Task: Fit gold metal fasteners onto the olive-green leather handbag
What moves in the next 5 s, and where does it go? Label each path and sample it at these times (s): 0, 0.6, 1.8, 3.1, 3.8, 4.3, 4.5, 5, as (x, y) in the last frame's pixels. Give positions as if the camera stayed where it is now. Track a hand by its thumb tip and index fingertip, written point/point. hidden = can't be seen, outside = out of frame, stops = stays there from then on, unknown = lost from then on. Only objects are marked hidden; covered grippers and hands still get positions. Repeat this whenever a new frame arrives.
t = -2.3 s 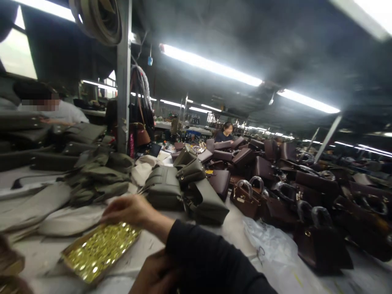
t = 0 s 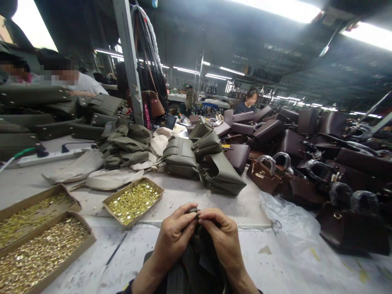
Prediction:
olive-green leather handbag: (195, 268) (195, 268) (197, 268) (198, 278) (193, 275) stops
left hand: (193, 221)/(202, 216) (195, 224)/(204, 218) (186, 221)/(197, 206) (185, 215)/(180, 210) (182, 219)/(179, 215) stops
right hand: (202, 219)/(200, 219) (201, 218)/(202, 218) (205, 224)/(204, 226) (194, 222)/(191, 224) (191, 228)/(187, 230) stops

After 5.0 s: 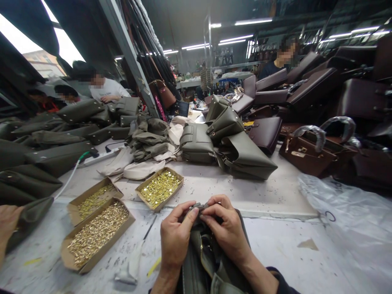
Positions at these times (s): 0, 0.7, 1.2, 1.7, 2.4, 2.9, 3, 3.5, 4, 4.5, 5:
olive-green leather handbag: (208, 261) (210, 262) (210, 264) (212, 269) (209, 268) (208, 270) (209, 271) (209, 273) stops
left hand: (197, 209)/(195, 204) (197, 208)/(196, 203) (200, 212)/(197, 203) (200, 213)/(195, 202) (195, 212)/(191, 200) (193, 214)/(190, 201) (192, 215)/(191, 201) (192, 215)/(188, 201) (188, 218)/(187, 204) (191, 216)/(188, 204) (193, 215)/(189, 203)
right hand: (204, 215)/(203, 217) (205, 214)/(209, 210) (207, 214)/(208, 212) (212, 213)/(206, 210) (200, 227)/(204, 225) (195, 227)/(200, 227) (195, 226)/(199, 228) (194, 227)/(200, 227) (196, 227)/(201, 229) stops

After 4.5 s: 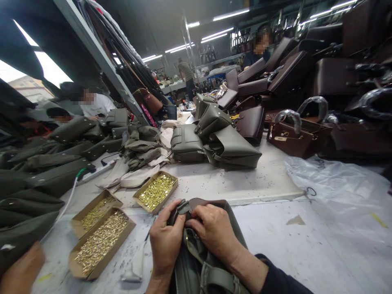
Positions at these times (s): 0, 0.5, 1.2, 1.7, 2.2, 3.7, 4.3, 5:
olive-green leather handbag: (205, 260) (204, 260) (204, 261) (203, 263) (203, 263) (197, 265) (197, 261) (199, 258)
right hand: (190, 221)/(195, 222) (189, 223)/(195, 223) (189, 221)/(196, 225) (189, 222)/(193, 223) (193, 220)/(189, 216) (191, 219)/(186, 213) (186, 223)/(184, 220) (191, 217)/(189, 219)

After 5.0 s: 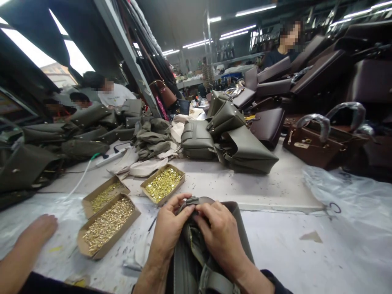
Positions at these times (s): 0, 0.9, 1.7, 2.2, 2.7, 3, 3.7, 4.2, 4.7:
olive-green leather handbag: (205, 258) (207, 268) (216, 261) stops
right hand: (199, 214)/(196, 216) (194, 201)/(192, 199) (194, 203)/(192, 198) (194, 202)/(193, 198) (195, 202)/(192, 198) (195, 202)/(192, 198) (196, 202)/(194, 197) (195, 204)/(195, 198) (197, 205)/(195, 194)

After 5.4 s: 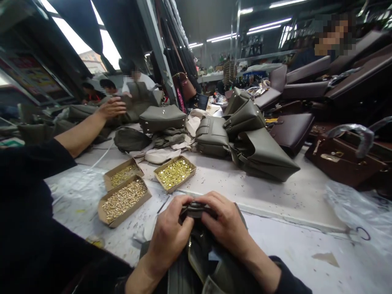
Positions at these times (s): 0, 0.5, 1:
olive-green leather handbag: (202, 258) (198, 247) (196, 239)
left hand: (188, 214)/(195, 202) (188, 239)/(191, 234) (189, 242)/(194, 241)
right hand: (202, 213)/(193, 205) (204, 240)/(192, 234) (202, 240)/(192, 236)

